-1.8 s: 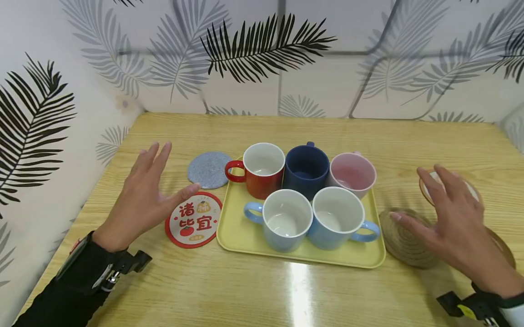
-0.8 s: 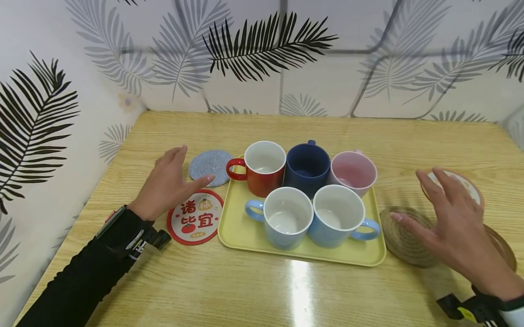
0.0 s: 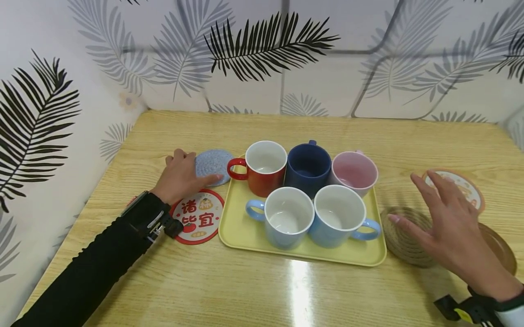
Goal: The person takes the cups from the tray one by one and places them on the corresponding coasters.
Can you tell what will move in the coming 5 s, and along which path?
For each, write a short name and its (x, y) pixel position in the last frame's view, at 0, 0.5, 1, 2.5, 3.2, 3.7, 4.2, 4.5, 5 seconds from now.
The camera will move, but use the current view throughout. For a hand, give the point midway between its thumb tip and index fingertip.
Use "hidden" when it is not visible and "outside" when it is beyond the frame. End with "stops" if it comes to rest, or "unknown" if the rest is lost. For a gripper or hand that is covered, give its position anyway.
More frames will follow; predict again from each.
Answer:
blue-gray woven round coaster: (212, 168) (212, 167) (212, 168) (186, 169) (178, 187) (185, 203) (189, 206) stops
left hand: (212, 169) (213, 173) (212, 172) (192, 166) (185, 181) (190, 195) stops

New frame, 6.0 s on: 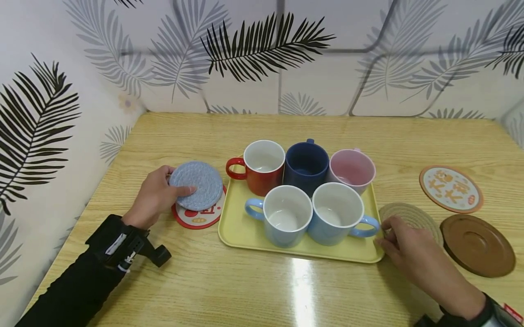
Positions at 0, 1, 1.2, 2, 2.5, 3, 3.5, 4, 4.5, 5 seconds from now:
blue-gray woven round coaster: (196, 185) (199, 174) (200, 172) (201, 165) (203, 160) (204, 156) (204, 155) (199, 162) (195, 205) (196, 217)
red-rimmed coaster with Chinese characters: (200, 203) (203, 191) (203, 190) (205, 182) (207, 176) (209, 172) stops
left hand: (195, 181) (198, 170) (197, 169) (199, 161) (201, 156) (201, 153) (202, 153) (198, 158) (197, 189) (197, 202)

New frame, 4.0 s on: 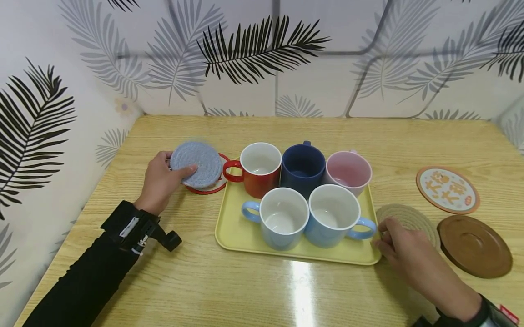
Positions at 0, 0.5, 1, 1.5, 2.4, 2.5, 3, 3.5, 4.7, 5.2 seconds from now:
blue-gray woven round coaster: (196, 164) (192, 207) (193, 220) stops
red-rimmed coaster with Chinese characters: (207, 173) (207, 173) (207, 173) (207, 173) (207, 173) (207, 173) (208, 173) (207, 173) (206, 171) (198, 150)
left hand: (195, 161) (194, 192) (194, 205) (192, 204) (198, 181) (197, 177) (203, 179) (198, 170) (198, 166) (189, 152)

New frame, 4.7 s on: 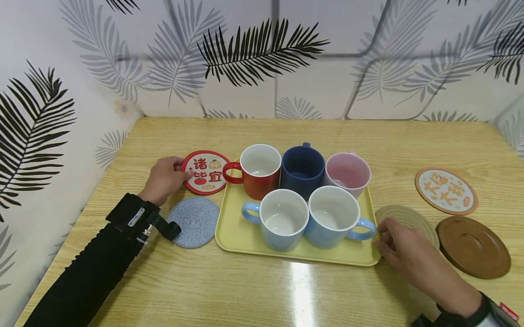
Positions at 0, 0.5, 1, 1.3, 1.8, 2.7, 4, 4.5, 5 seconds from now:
red-rimmed coaster with Chinese characters: (206, 173) (197, 152) (202, 143) (204, 140) (214, 142) (198, 159) (205, 171) stops
left hand: (197, 167) (189, 154) (192, 146) (194, 144) (203, 145) (191, 160) (196, 172) (202, 202) (201, 204)

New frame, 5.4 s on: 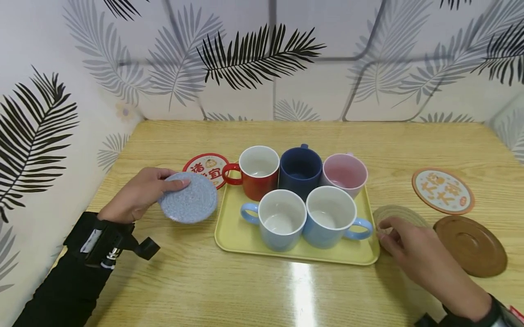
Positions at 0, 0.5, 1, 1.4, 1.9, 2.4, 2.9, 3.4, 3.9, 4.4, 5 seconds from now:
blue-gray woven round coaster: (188, 197) (212, 175) (252, 184) (272, 192) (292, 208) (302, 212) (305, 214) (321, 206) (346, 188) (384, 165) (411, 157)
left hand: (197, 179) (211, 162) (244, 169) (260, 174) (275, 186) (282, 194) (284, 198) (266, 190) (237, 191) (235, 227) (232, 235)
right hand: (371, 226) (375, 213) (366, 204) (344, 209) (323, 213) (322, 212) (325, 213) (341, 207) (363, 191) (396, 171) (419, 165)

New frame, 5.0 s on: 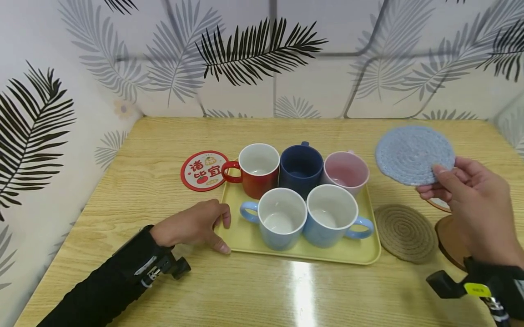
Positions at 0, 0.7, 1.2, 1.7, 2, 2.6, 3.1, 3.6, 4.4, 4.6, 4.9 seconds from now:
blue-gray woven round coaster: (414, 155) (406, 166) (401, 171) (396, 177) (396, 180) (393, 182) stops
left hand: (232, 233) (232, 234) (233, 234) (233, 234) (233, 234) (233, 234) (233, 233) (233, 233) (216, 188) (203, 172) (199, 176)
right hand: (422, 163) (412, 171) (402, 174) (402, 177) (404, 178) (397, 182) (396, 186) (389, 168) (376, 183) (375, 185) (376, 188)

